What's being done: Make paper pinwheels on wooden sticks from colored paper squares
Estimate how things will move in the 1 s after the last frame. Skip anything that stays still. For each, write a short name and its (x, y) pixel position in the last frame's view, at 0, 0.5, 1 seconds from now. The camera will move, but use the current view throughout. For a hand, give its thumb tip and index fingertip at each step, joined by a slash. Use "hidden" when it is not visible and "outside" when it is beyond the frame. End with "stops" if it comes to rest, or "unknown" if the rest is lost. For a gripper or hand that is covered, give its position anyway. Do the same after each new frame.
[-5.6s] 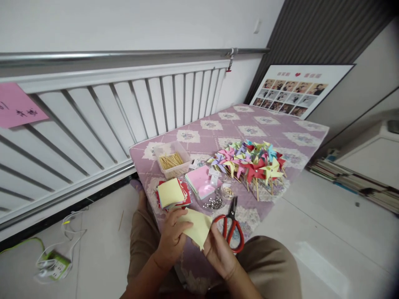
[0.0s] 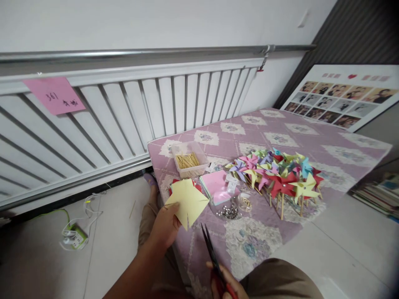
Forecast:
yellow paper square: (188, 203) (206, 244) (222, 231)
left hand: (183, 204)/(185, 196) (199, 231)/(200, 240) (202, 239)/(210, 232)

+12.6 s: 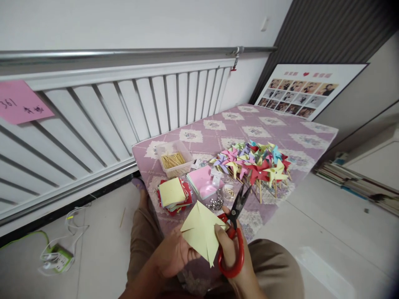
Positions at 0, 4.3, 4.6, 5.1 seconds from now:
yellow paper square: (203, 231) (198, 228) (195, 225) (193, 223)
red-handled scissors: (232, 223) (255, 236) (244, 226) (237, 225)
left hand: (189, 225)/(201, 221) (197, 226)/(199, 223) (192, 224)/(194, 218) (190, 223)/(191, 216)
right hand: (216, 222)/(225, 206) (249, 238)/(251, 227) (240, 228)/(243, 221) (233, 229)/(239, 221)

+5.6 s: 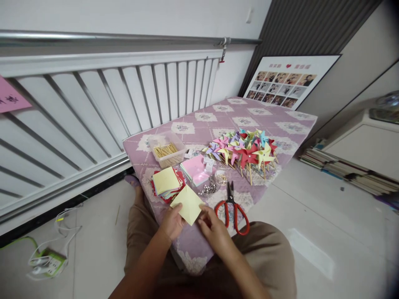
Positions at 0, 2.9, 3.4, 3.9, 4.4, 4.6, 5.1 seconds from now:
yellow paper square: (188, 204) (191, 204) (190, 202) (195, 213) (201, 214) (201, 214) (201, 206)
left hand: (184, 203)/(185, 197) (194, 209)/(195, 205) (192, 206)/(192, 208) (190, 216)/(189, 218) (194, 215)/(194, 214) (195, 214)/(194, 214) (185, 204)/(185, 203)
right hand: (200, 220)/(199, 208) (200, 211)/(201, 216) (204, 210)/(206, 205) (203, 211)/(199, 210) (199, 214)/(195, 210) (199, 214)/(196, 211) (201, 207)/(200, 204)

